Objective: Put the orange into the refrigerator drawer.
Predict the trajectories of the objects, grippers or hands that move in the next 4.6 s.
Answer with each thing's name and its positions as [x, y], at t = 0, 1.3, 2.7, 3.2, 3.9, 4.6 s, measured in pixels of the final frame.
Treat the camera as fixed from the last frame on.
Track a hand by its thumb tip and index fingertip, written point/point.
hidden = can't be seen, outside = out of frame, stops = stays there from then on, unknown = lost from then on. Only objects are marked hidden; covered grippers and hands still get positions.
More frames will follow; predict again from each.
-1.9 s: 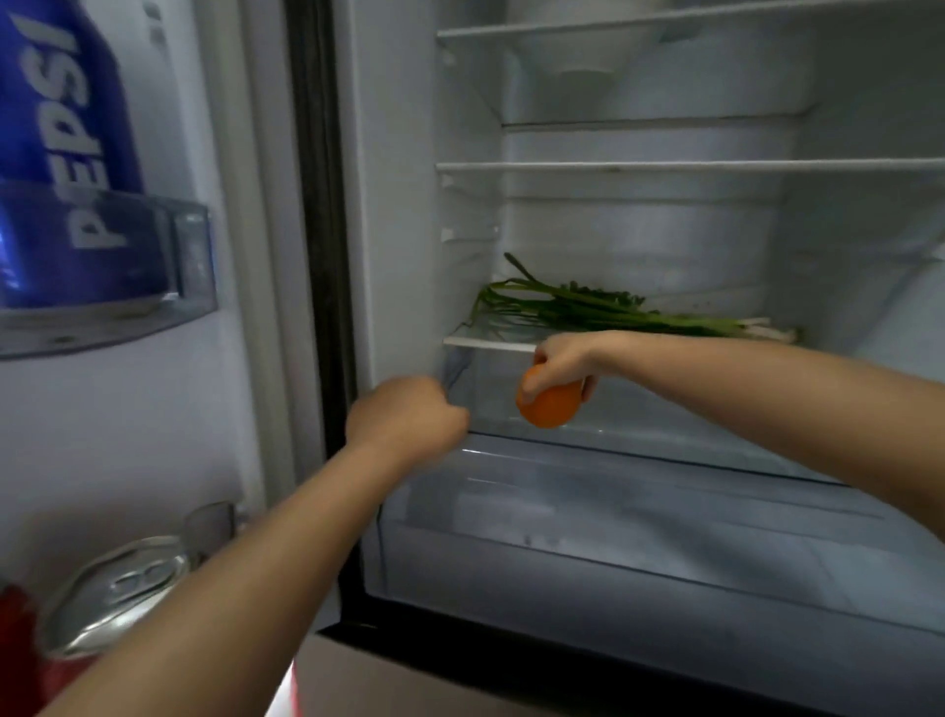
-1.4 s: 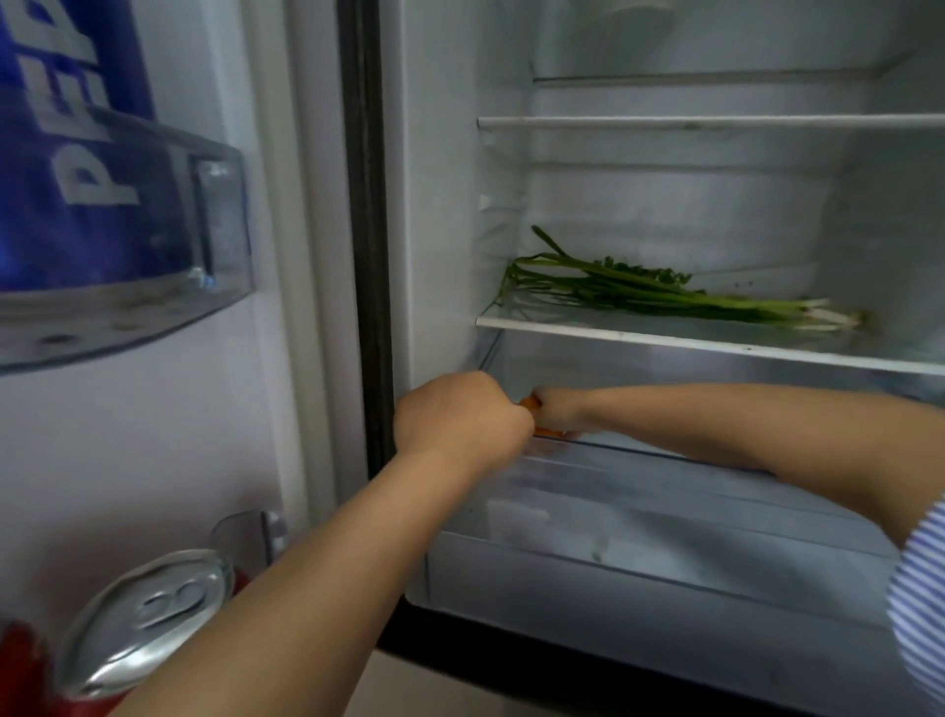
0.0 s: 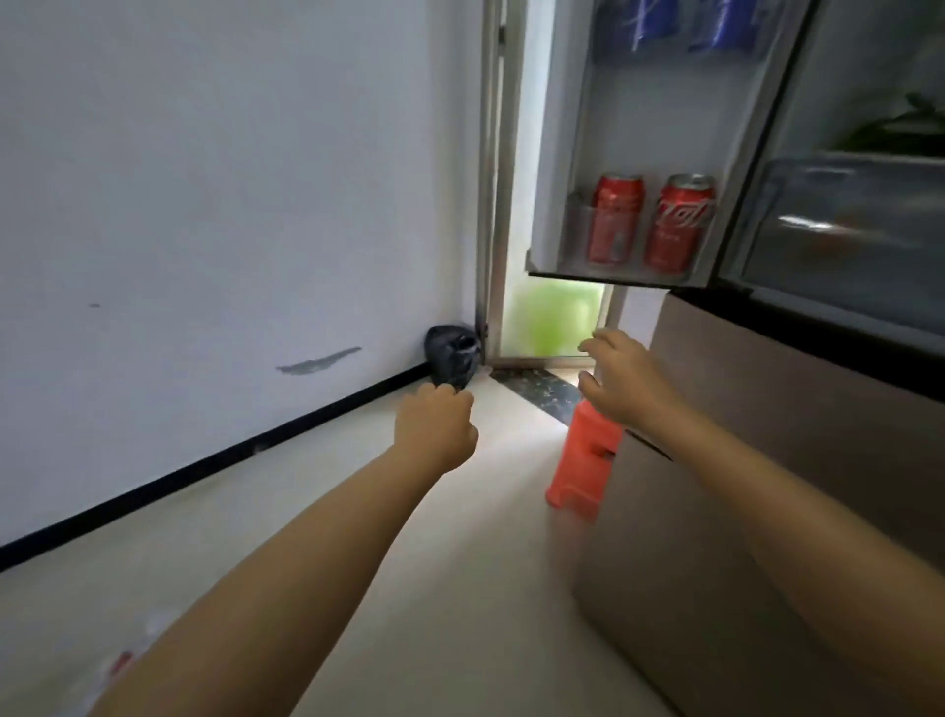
orange: hidden outside outside outside outside [84, 593]
orange: hidden [214, 711] [214, 711] [209, 715] [218, 710] [142, 656]
small clear plastic bag with red print: hidden [90, 612] [194, 707] outside stops
left hand: [465, 414]/[463, 400] [27, 638]/[53, 633] outside outside/[187, 714] outside/[201, 712] [60, 599]/[125, 599]
right hand: [586, 375]/[581, 347] [138, 637]/[160, 632] outside outside/[223, 691] outside/[226, 685] [134, 643]/[157, 635]

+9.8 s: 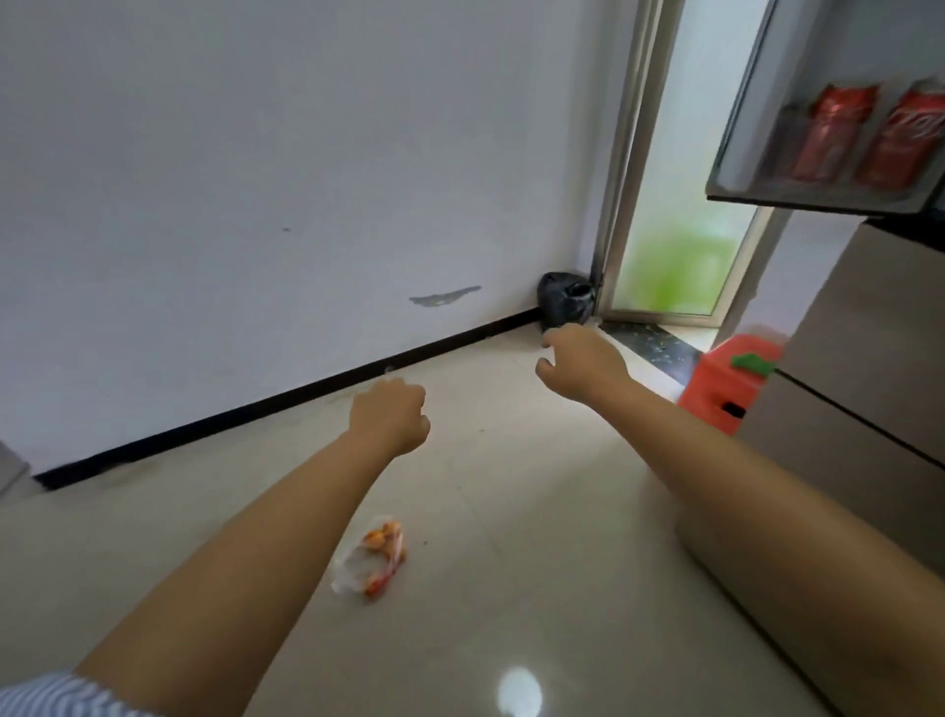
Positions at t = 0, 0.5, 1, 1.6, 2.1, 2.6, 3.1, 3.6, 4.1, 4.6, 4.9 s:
orange with a gray spot: hidden [373, 540] [373, 540] [373, 540] [374, 540] [367, 542] [373, 545] [363, 513] [336, 484] [410, 387] [511, 338]
yellowish orange: [375, 585] [375, 585] [375, 585] [375, 585] [375, 585] [370, 593] [377, 570] [385, 548] [355, 513] [430, 448] [520, 404]
left hand: [420, 408]/[414, 397] [210, 477]/[223, 470] [263, 465]/[273, 466] [317, 519]/[317, 526] [369, 539]/[378, 533] [383, 538]/[377, 543] [369, 554]/[383, 540] [367, 523]/[373, 506] [345, 486]/[350, 476] [409, 405]/[440, 390] [512, 372]/[549, 336]
right hand: [543, 354]/[546, 342] [314, 456]/[328, 444] [353, 484]/[364, 485] [355, 555]/[359, 562] [370, 565]/[371, 569] [360, 593]/[380, 577] [362, 561]/[387, 558] [372, 547]/[392, 533] [339, 507]/[367, 500] [417, 437]/[444, 422] [503, 388]/[536, 380]

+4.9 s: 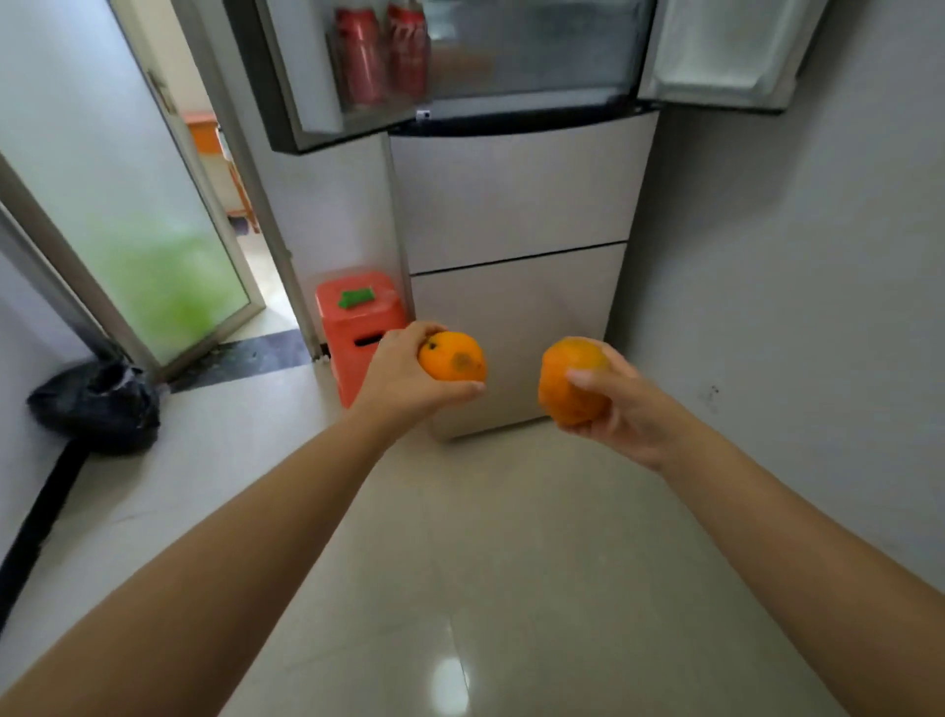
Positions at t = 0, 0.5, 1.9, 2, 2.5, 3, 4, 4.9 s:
orange with a gray spot: [452, 362] [512, 57] [511, 16] [513, 20] [513, 59] [511, 61] [514, 23] hidden
yellowish orange: [574, 380] [607, 79] [555, 39] [555, 48] [533, 63] [529, 71] [532, 21] hidden
left hand: [487, 388]/[451, 332] [535, 74]/[500, 41] [521, 26]/[504, 10] [519, 37]/[506, 13] [518, 66]/[507, 62] [518, 67]/[501, 55] [506, 18]/[488, 21] [234, 663]/[195, 676]
right hand: [567, 380]/[558, 349] [580, 81]/[597, 44] [555, 46]/[546, 43] [554, 52]/[546, 50] [538, 67]/[530, 60] [532, 75]/[515, 57] [537, 5]/[528, 9] [297, 471]/[255, 476]

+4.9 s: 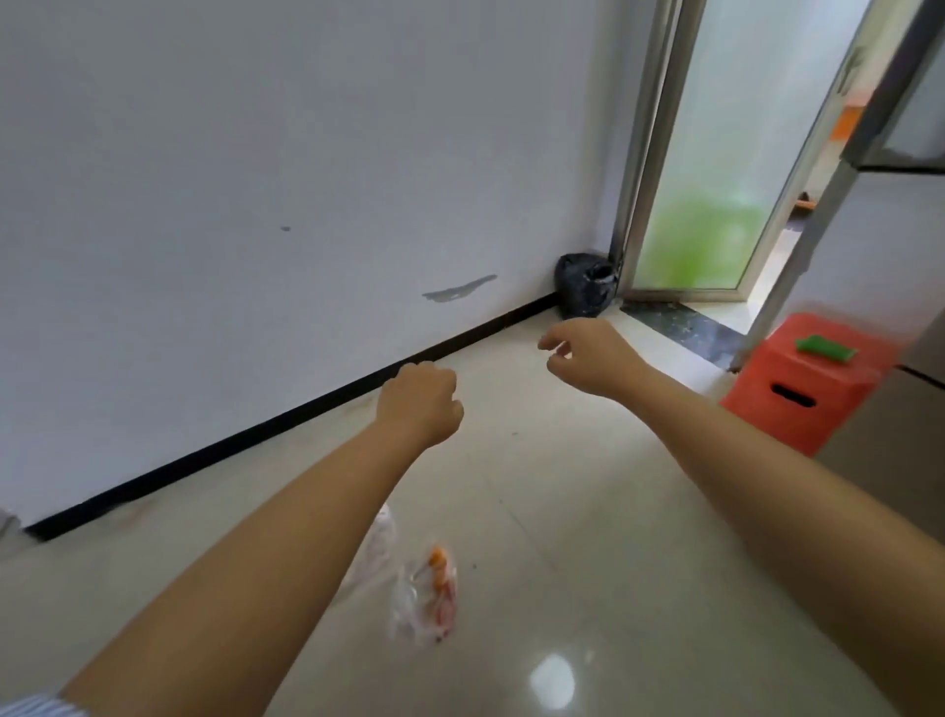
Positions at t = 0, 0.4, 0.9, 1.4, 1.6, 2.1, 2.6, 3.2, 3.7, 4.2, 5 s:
orange: [439, 559] [439, 559] [439, 559] [439, 559] [439, 559] [439, 559] [437, 558] [427, 546] [413, 532] [444, 477] outside
orange: [442, 581] [442, 581] [442, 581] [442, 581] [442, 581] [442, 581] [442, 581] [447, 580] [437, 560] [475, 503] outside
left hand: [453, 392]/[446, 384] [392, 450]/[391, 448] [361, 503]/[365, 506] [395, 565]/[397, 560] [418, 571]/[416, 553] [440, 543]/[444, 545] [419, 555]/[431, 546] [424, 557]/[434, 536] [414, 528]/[419, 523] [432, 485]/[458, 457] outside
right hand: [550, 353]/[538, 339] [443, 432]/[438, 430] [425, 522]/[423, 525] [424, 590]/[422, 588] [422, 618]/[424, 604] [451, 575]/[456, 581] [437, 586]/[445, 583] [433, 584]/[454, 568] [429, 561]/[441, 552] [452, 495]/[493, 489] outside

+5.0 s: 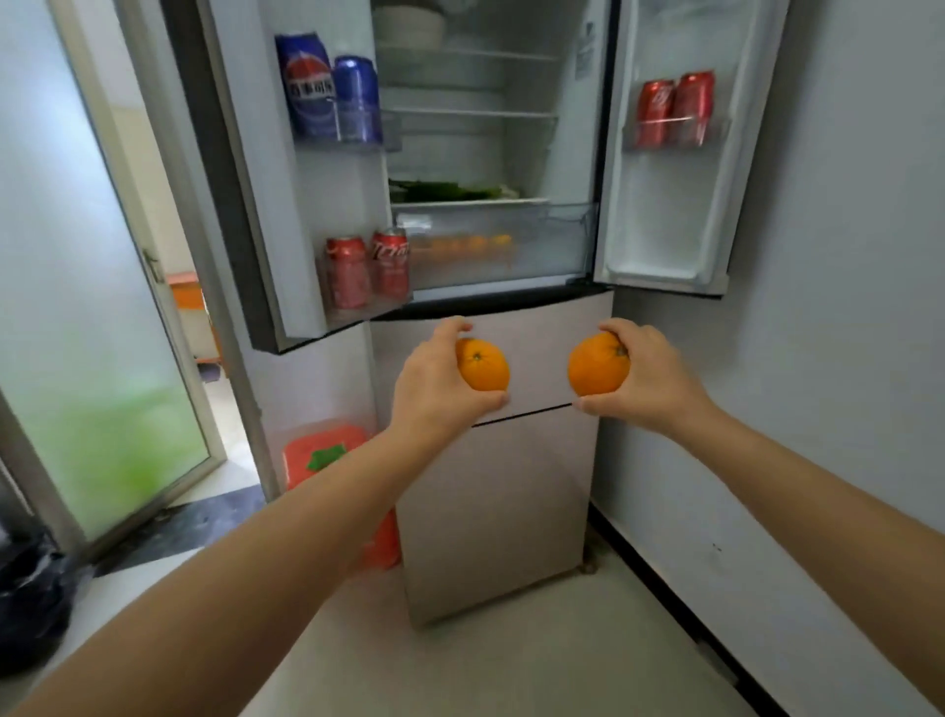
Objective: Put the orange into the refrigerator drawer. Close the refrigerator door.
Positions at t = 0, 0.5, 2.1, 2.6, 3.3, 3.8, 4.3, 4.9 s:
orange: [481, 368] [487, 208] [411, 273] [408, 270] [461, 250] [461, 250] hidden hidden
orange: [598, 367] [574, 198] [444, 262] [444, 258] hidden hidden hidden hidden
clear plastic refrigerator drawer: [495, 245] [495, 245] [495, 245] [495, 245] [506, 248] [498, 247] [475, 239] [472, 234]
left hand: [510, 390]/[471, 318] [506, 223]/[479, 195] [423, 261]/[417, 264] [421, 246]/[414, 247] [484, 202]/[465, 214] [484, 204]/[464, 218] [470, 201]/[451, 188] [467, 220]/[464, 202]
right hand: [570, 403]/[593, 323] [558, 226]/[567, 174] [446, 268]/[438, 257] [449, 257]/[441, 249] [507, 215]/[507, 222] [510, 215]/[523, 213] [488, 220]/[494, 202] [501, 217]/[501, 196]

